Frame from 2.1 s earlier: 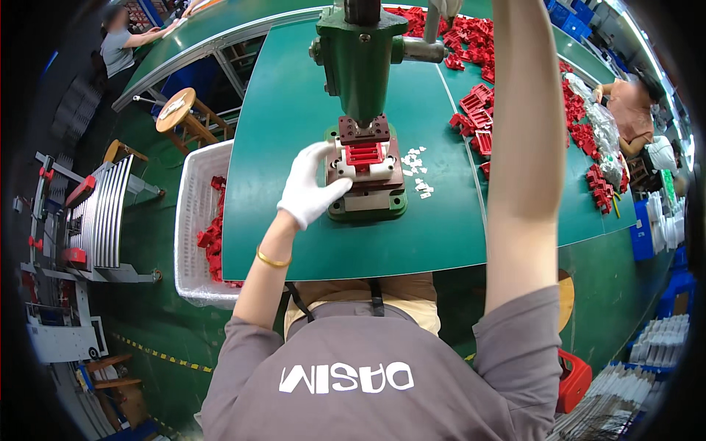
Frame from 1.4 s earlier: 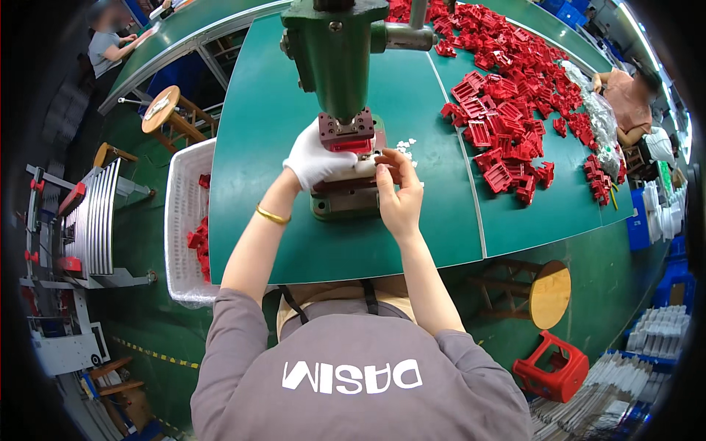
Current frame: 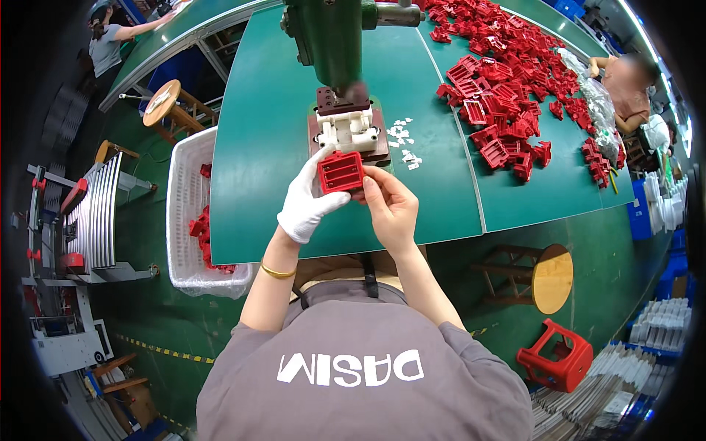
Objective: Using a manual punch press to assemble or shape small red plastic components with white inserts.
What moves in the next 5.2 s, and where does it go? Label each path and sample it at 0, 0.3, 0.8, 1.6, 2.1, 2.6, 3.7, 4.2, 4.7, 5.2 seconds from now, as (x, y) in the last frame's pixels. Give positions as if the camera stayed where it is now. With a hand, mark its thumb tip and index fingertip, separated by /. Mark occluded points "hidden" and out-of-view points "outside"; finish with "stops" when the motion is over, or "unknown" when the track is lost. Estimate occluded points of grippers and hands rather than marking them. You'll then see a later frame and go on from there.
red slotted plastic component: (341, 172) (337, 176) (297, 177) hidden hidden hidden hidden hidden hidden hidden
red slotted plastic component: (495, 153) (495, 153) (495, 153) (490, 150) (399, 197) (367, 204) (339, 119) (348, 120) (348, 124) (346, 131)
left hand: (350, 197)/(332, 149) (344, 201)/(334, 147) (291, 196)/(287, 156) (206, 191)/(192, 183) (372, 211)/(374, 164) (352, 218)/(351, 175) (334, 131)/(324, 103) (335, 136)/(327, 101) (335, 145)/(332, 112) (318, 151)/(308, 117)
right hand: (368, 179)/(362, 166) (355, 190)/(357, 175) (362, 190)/(363, 172) (474, 152)/(498, 158) (394, 208)/(405, 188) (359, 221)/(363, 179) unknown

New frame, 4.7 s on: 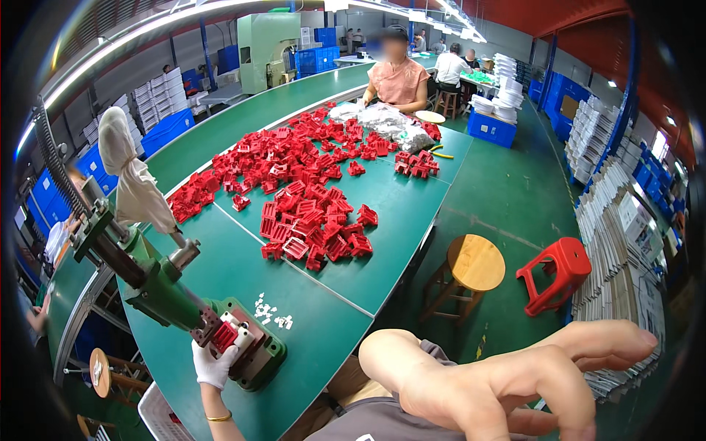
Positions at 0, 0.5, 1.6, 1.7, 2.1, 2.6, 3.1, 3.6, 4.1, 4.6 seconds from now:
red slotted plastic component: (224, 336) (226, 342) (226, 342) (226, 342) (226, 342) (226, 342) (226, 342) (226, 342) (223, 339) (209, 336)
cloth-wrapped press lever: (131, 171) (131, 171) (221, 318) (223, 312) (217, 309) (209, 319) (243, 330) (210, 320) (161, 234) (161, 225)
left hand: (234, 350)/(213, 329) (226, 363)/(202, 344) (271, 406)/(253, 389) (273, 405)/(255, 389) (281, 408)/(262, 392) (292, 408)/(273, 392) (293, 409)/(275, 394) (276, 401)/(256, 385) (233, 354)/(211, 336) (226, 343)/(207, 325)
right hand: (597, 411)/(650, 351) (171, 168)/(185, 123) (226, 327)/(222, 310) (219, 315)/(217, 311) (228, 315)/(219, 326) (234, 284)/(219, 288) (276, 334)/(271, 332) (231, 305)/(228, 285) (102, 139)/(108, 137) (262, 311)/(255, 306)

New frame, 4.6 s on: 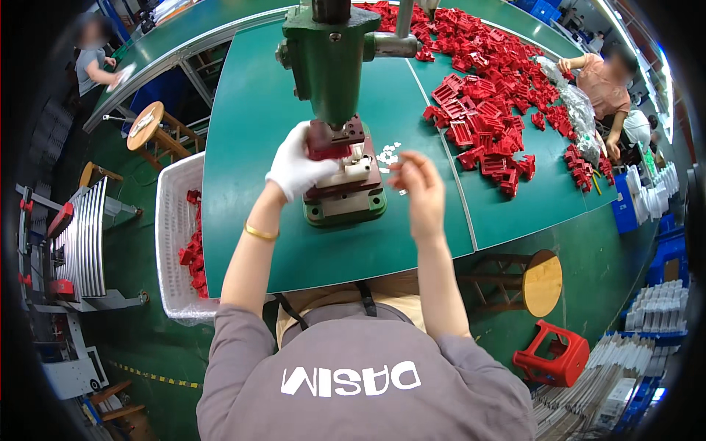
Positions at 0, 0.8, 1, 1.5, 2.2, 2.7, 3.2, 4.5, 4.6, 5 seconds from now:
red slotted plastic component: (328, 143) (346, 209) (348, 212) (345, 223) (176, 231) hidden hidden hidden hidden hidden
red slotted plastic component: (472, 158) (472, 158) (472, 158) (472, 158) (472, 158) (471, 157) (385, 205) (369, 197) (344, 172) (343, 154)
left hand: (336, 163)/(325, 131) (352, 226)/(333, 184) (352, 234)/(332, 184) (351, 249)/(336, 185) (177, 228)/(170, 219) (201, 224)/(185, 211) (379, 232)/(367, 183) (361, 216)/(349, 169) (346, 193)/(326, 153) (336, 164)/(331, 141)
right hand: (409, 162)/(401, 151) (368, 208)/(355, 197) (374, 213)/(364, 198) (359, 232)/(361, 215) (484, 182)/(496, 175) (454, 155)/(482, 147) (387, 222)/(395, 182) (380, 217)/(388, 177) (379, 214)/(391, 179) (382, 220)/(392, 197)

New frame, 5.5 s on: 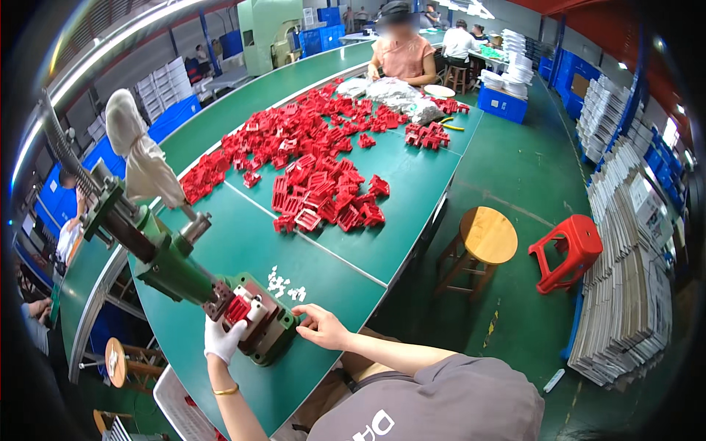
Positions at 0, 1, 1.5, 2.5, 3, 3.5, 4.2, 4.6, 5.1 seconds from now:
cloth-wrapped press lever: (141, 152) (175, 188) (283, 228) (300, 280) hidden hidden (150, 195) (156, 185) (165, 189)
left hand: (242, 327)/(227, 301) (290, 381)/(265, 362) (310, 381)/(287, 362) (276, 367)/(250, 350) (243, 313)/(224, 296) (244, 310)/(229, 296) (242, 314)/(230, 297) (240, 319)/(230, 301) (237, 322)/(224, 302)
right hand: (298, 326)/(292, 309) (144, 164)/(138, 154) (240, 272)/(251, 279) (288, 338)/(293, 327) unknown

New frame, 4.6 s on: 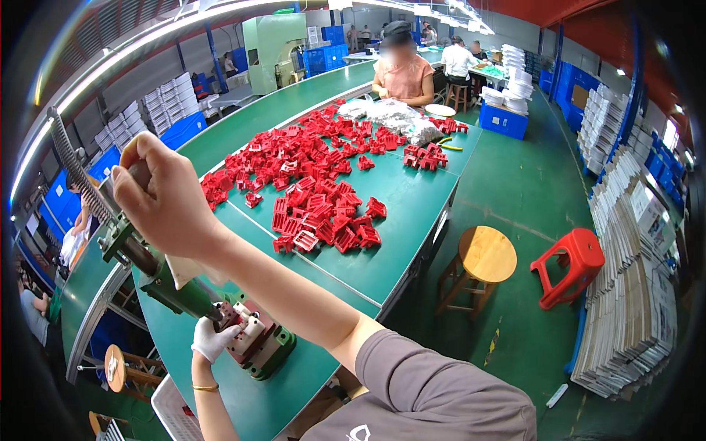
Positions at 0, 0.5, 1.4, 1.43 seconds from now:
cloth-wrapped press lever: (160, 204) (164, 210) (183, 235) (183, 238)
right hand: (119, 171)/(129, 170) (122, 172)/(132, 174) (120, 144)/(122, 150) (119, 142)/(120, 150)

